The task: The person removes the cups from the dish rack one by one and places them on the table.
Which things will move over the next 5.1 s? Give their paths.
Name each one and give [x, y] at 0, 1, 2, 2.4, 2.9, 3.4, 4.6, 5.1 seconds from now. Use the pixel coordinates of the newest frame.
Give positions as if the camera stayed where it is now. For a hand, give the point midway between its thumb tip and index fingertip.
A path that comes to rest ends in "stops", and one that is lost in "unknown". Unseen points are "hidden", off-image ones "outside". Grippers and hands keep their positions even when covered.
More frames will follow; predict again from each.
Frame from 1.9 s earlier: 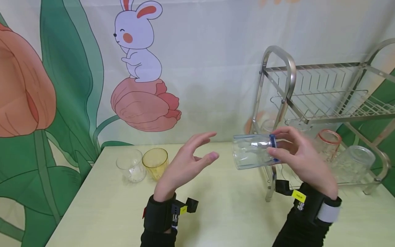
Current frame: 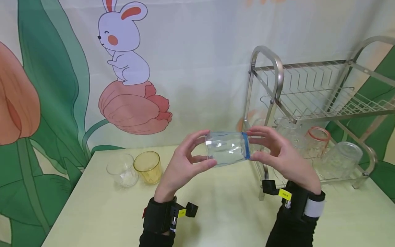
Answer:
blue drinking glass: [228, 148] [208, 162] [201, 159] [193, 162] [186, 166] [182, 168] stops
clear faceted glass: [293, 141] [293, 141] [293, 141] [293, 141] [293, 141] [293, 141] [293, 141] [287, 147]
left hand: [207, 144] [198, 141] [196, 145] [192, 149] [187, 152] [185, 152] [181, 152] [180, 152]
right hand: [240, 140] [270, 141] [279, 134] [282, 135] [281, 135] [282, 135] [273, 133] [272, 138]

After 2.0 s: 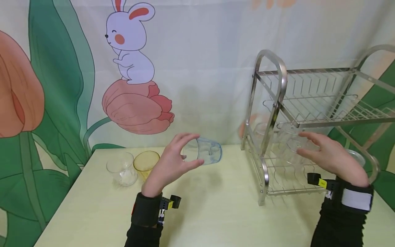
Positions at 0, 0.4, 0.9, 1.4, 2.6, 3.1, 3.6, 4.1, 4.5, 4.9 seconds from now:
blue drinking glass: [204, 151] [195, 157] [187, 162] [183, 165] [182, 165] [181, 165] [182, 165] [181, 165] [175, 165] [175, 165]
left hand: [197, 146] [193, 150] [187, 153] [185, 154] [182, 153] [181, 153] [181, 154] [181, 154] [182, 151] [183, 149]
right hand: [281, 138] [285, 139] [283, 140] [285, 140] [275, 138] [274, 142] [275, 142] [274, 141] [278, 142] [285, 141]

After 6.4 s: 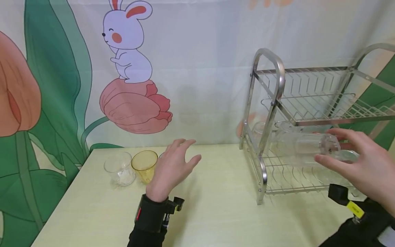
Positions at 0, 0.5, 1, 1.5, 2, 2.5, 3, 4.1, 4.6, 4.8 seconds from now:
clear faceted glass: [309, 148] [291, 149] [269, 151] [249, 155] [240, 155] [233, 151] [229, 146] [217, 151] [211, 153] [209, 154]
left hand: [194, 146] [206, 148] [219, 152] [221, 152] [218, 149] [212, 146] [209, 143] [207, 146] [204, 148] [204, 148]
right hand: [303, 139] [285, 143] [271, 147] [254, 151] [248, 150] [242, 148] [254, 144] [290, 143] [314, 139] [320, 140]

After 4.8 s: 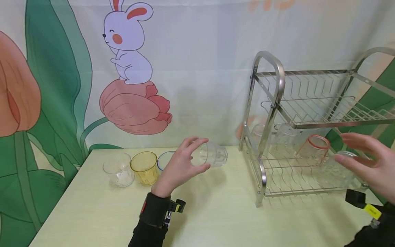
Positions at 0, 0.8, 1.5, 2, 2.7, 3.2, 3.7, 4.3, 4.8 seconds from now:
clear faceted glass: [209, 155] [204, 160] [200, 162] [200, 165] stops
clear smooth glass: [336, 170] [336, 170] [336, 170] [335, 168] [334, 167] [333, 167] [333, 167] [339, 165] [349, 162]
left hand: [203, 150] [202, 153] [203, 155] [203, 159] [202, 157] [200, 157] [200, 156] [203, 157] [203, 154]
right hand: [319, 142] [325, 146] [320, 149] [317, 149] [316, 148] [315, 149] [317, 150] [324, 147] [334, 142]

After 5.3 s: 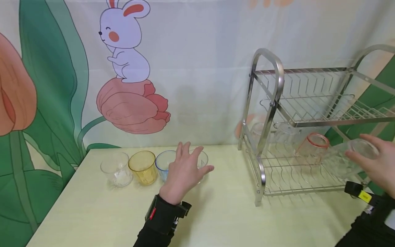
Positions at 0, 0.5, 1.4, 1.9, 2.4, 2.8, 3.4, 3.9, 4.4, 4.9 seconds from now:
clear smooth glass: [351, 158] [345, 156] [321, 155] [311, 156] [293, 156] [277, 158] [260, 158] [248, 156] stops
left hand: [203, 154] [202, 153] [208, 153] [208, 153] [213, 154] [213, 151] [207, 143] [213, 140] [221, 144] [227, 144]
right hand: [335, 138] [335, 140] [315, 139] [305, 143] [289, 146] [278, 148] [264, 148] [254, 146] stops

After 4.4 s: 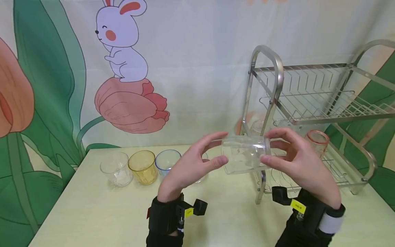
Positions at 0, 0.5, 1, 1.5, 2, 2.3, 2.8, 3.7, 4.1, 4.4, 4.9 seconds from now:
clear smooth glass: [246, 154] [248, 153] [247, 150] [246, 149] [235, 146] [232, 146] [230, 146] [225, 152] [223, 153] [221, 156] [221, 158]
left hand: [221, 143] [227, 143] [226, 141] [225, 142] [219, 138] [216, 139] [218, 138] [223, 143] [226, 145] [225, 148] [225, 152]
right hand: [252, 143] [255, 142] [254, 140] [262, 137] [275, 136] [276, 136] [289, 134] [293, 134] [293, 135] [296, 135] [297, 137]

